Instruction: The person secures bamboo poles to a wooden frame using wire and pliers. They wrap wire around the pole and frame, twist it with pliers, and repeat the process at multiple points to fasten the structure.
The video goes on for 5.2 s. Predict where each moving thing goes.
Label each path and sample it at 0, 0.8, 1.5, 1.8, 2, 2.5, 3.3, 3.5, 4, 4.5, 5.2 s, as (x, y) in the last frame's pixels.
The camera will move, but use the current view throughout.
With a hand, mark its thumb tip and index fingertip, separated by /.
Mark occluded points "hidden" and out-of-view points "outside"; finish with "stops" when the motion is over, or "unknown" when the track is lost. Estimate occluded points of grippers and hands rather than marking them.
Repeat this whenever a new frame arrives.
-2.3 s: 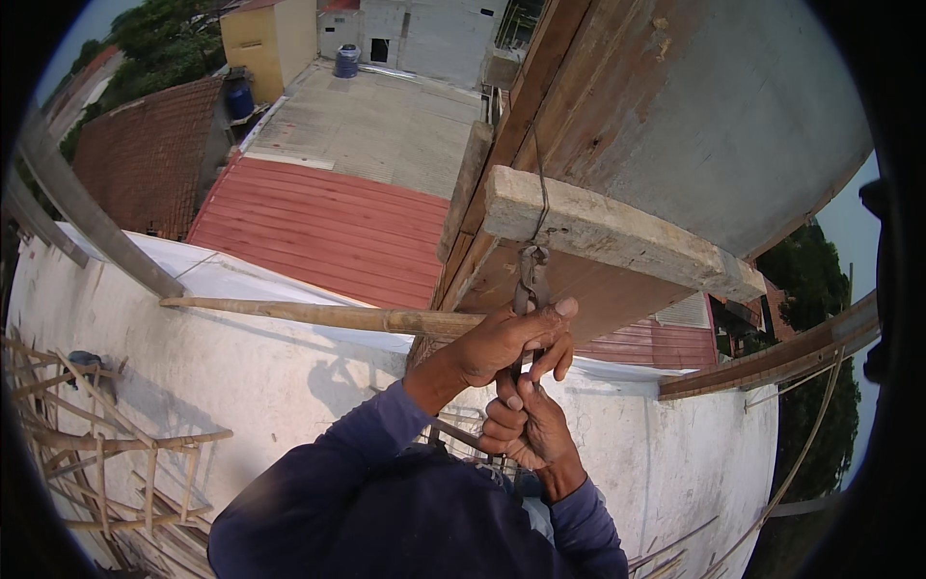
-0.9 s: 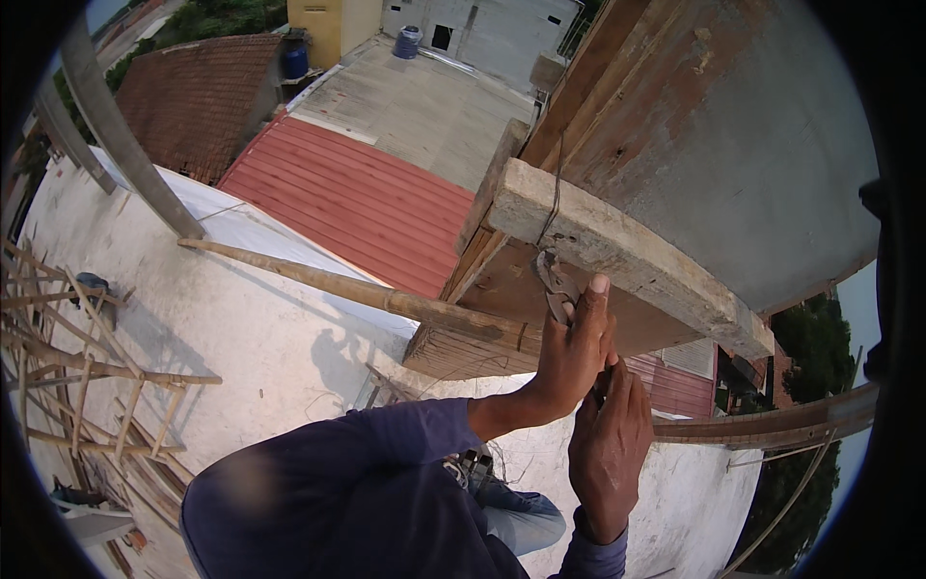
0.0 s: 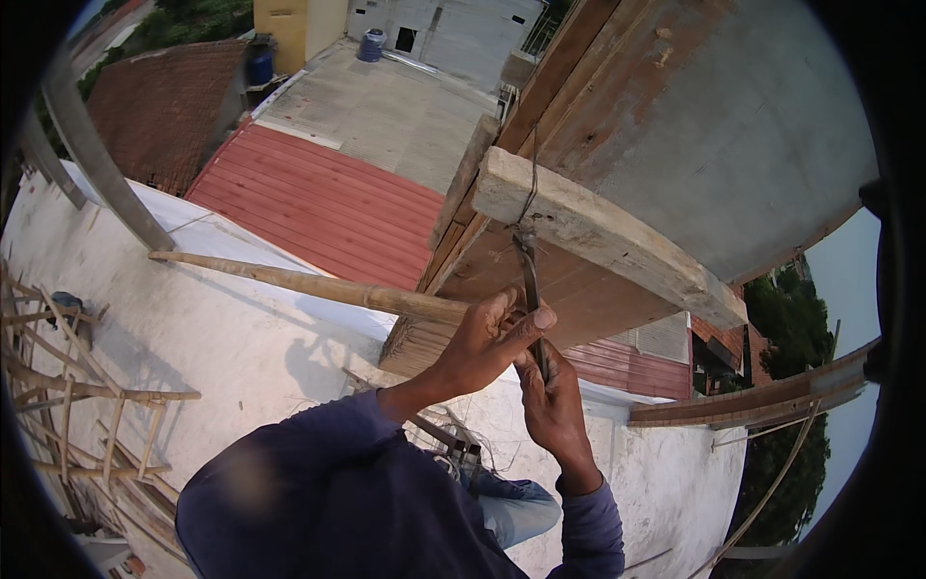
dark metal pincer pliers: (531, 292) (522, 305) (558, 408) (608, 434) (631, 417) (581, 343) (550, 344) stops
left hand: (542, 312)/(538, 316) (512, 236)/(532, 158) (507, 224)/(518, 147) (513, 223)/(517, 145) (514, 229)/(519, 144) (511, 228)/(509, 141) (509, 205)/(499, 127) (505, 201)/(498, 120) (504, 189)/(520, 144) (510, 187)/(506, 119) (500, 184)/(502, 120)
right hand: (517, 355)/(519, 360) (520, 365)/(542, 312) (531, 437)/(525, 416) (558, 438)/(559, 422) (589, 407)/(586, 393) (546, 339)/(548, 330) (494, 391)/(499, 382) (494, 439)/(494, 435) (471, 492)/(468, 485) (467, 493)/(470, 488) (470, 505)/(473, 493)

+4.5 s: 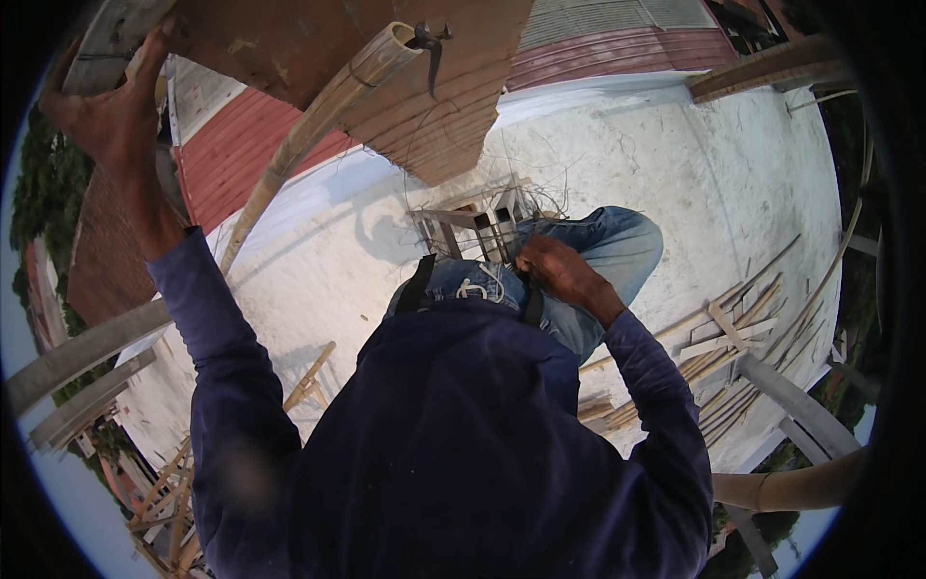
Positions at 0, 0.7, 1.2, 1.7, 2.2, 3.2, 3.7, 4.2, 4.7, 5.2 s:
long thin tie wire strands: hidden hidden hidden (556, 236) (547, 242) (545, 254) (586, 318) (790, 227) (772, 97) (681, 44)
left hand: (165, 22)/(91, 35) (170, 26)/(112, 20) (160, 16)/(122, 16) (155, 32)/(97, 37) (160, 35)/(67, 74) (509, 284)/(527, 274) (519, 290)/(531, 278) (519, 259)/(523, 225) (650, 136)/(631, 165) (533, 37)/(553, 51)
right hand: (531, 269)/(529, 263) (538, 284)/(531, 269) (528, 283)/(527, 275) (551, 287)/(555, 285) (533, 274)/(548, 283) (529, 284)/(547, 296) (584, 323)/(620, 358) (872, 288)/(839, 290) (850, 126)/(793, 98) (762, 154)/(739, 145)

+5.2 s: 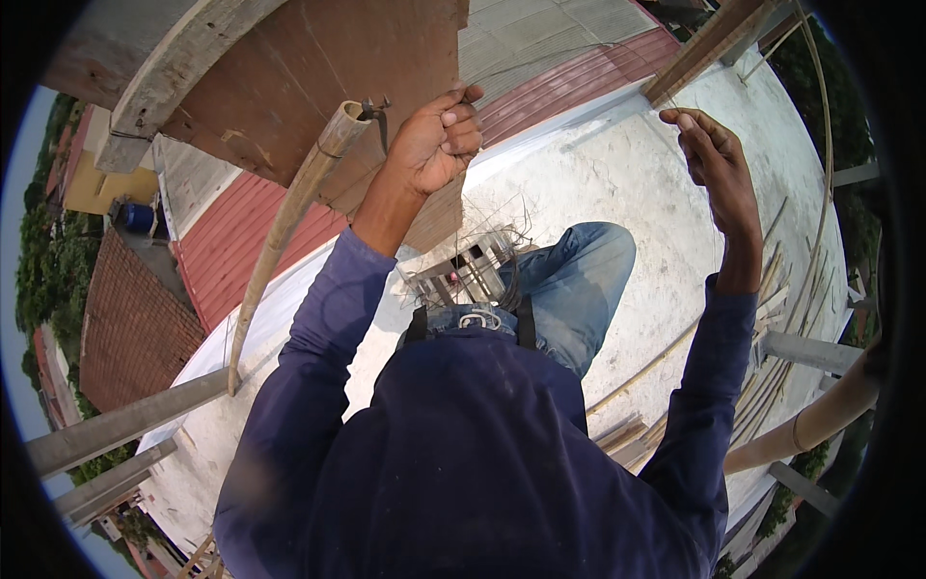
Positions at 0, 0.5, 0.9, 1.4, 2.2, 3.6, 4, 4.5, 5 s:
long thin tie wire strands: (579, 49) (589, 70) outside outside outside outside outside outside outside
left hand: (459, 87)/(477, 94) (423, 74)/(445, 100) (517, 17)/(540, 26) outside outside outside outside outside outside
right hand: (682, 115)/(664, 119) (692, 115)/(690, 122) (699, 53)/(686, 49) outside outside outside outside outside outside

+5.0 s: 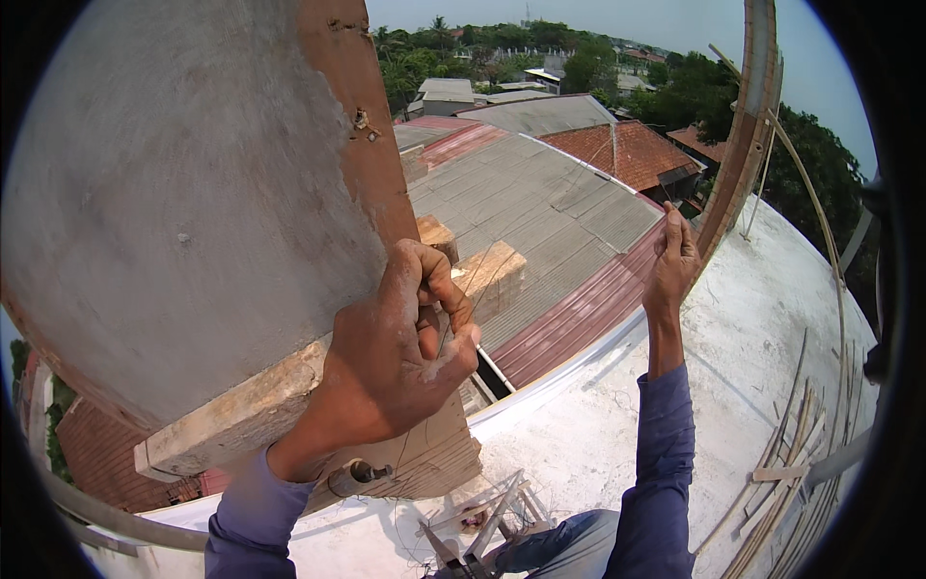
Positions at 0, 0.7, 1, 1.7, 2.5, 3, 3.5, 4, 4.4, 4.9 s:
long thin tie wire strands: (543, 203) (596, 499) (518, 567) (480, 565) (388, 546) (395, 527) (440, 521) (479, 507) (514, 505) (518, 488)
left hand: (468, 330)/(446, 282) (465, 560)/(513, 509) outside/(477, 531) outside (360, 555)/(390, 555) (369, 545)/(399, 536) (404, 539)/(434, 535) (469, 528)/(495, 529) (481, 548)/(486, 563) (486, 553)/(498, 543)
right hand: (671, 215)/(659, 207) (669, 527)/(682, 515) (555, 577)/(565, 575) (512, 568)/(503, 556) outside outside outside outside (511, 564)/(524, 532) (514, 517)/(503, 498)

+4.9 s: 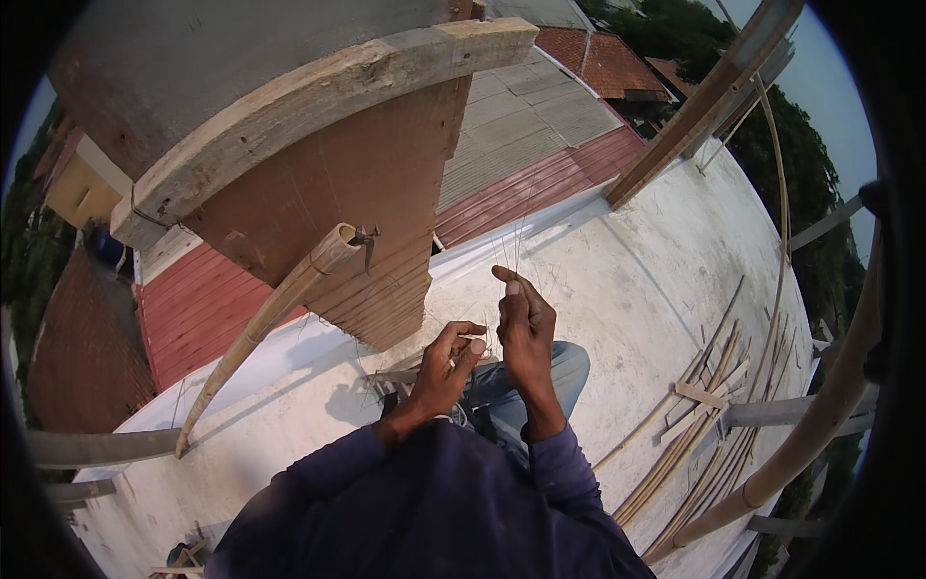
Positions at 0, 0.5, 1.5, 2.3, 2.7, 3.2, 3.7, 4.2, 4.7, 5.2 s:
long thin tie wire strands: (511, 261) (465, 293) (446, 249) (438, 209) (455, 184) (469, 193) (493, 221) (514, 237) (554, 254) (518, 239)
left hand: (478, 339)/(485, 334) (455, 284)/(468, 285) (407, 201)/(399, 200) (400, 167)/(400, 170) (425, 158)/(438, 152) (425, 153)/(438, 151) (403, 145)/(410, 151) (325, 147)/(349, 152) (412, 124)/(431, 136) (305, 91)/(335, 86)
right hand: (513, 282)/(495, 273) (473, 302)/(459, 320) (438, 230)/(419, 240) (432, 189)/(417, 202) (440, 184)/(436, 199) (450, 189)/(446, 202) (519, 253)/(522, 237) (622, 272)/(618, 262) (671, 354)/(645, 339) (624, 353)/(612, 335)

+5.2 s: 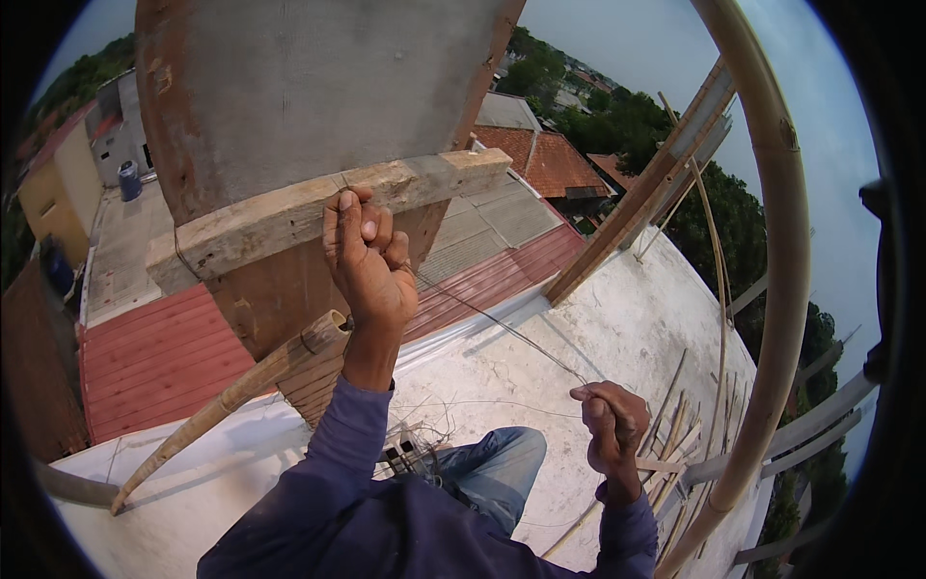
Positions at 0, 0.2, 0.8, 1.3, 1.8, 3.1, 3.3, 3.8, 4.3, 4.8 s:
long thin tie wire strands: (499, 323) (494, 313) (416, 312) (393, 330) (432, 340) (514, 261) (529, 265) (525, 261) (477, 108) (416, 146)
left hand: (348, 194)/(371, 195) (382, 196)/(411, 193) (222, 139)/(246, 125) (94, 196)/(103, 178) (134, 137)/(162, 115) (247, 85)/(271, 65) (305, 91)/(326, 70) (478, 216)/(488, 199) (300, 112)/(326, 78) (452, 209)/(448, 199)
right hand: (578, 404)/(566, 392) (544, 361)/(534, 352) (514, 411)/(502, 389) (547, 403)/(533, 417) (533, 430)/(534, 429) (666, 350)/(651, 357) (651, 336)/(640, 349) (630, 272)/(625, 270) (564, 160)/(566, 145) (443, 114)/(439, 95)

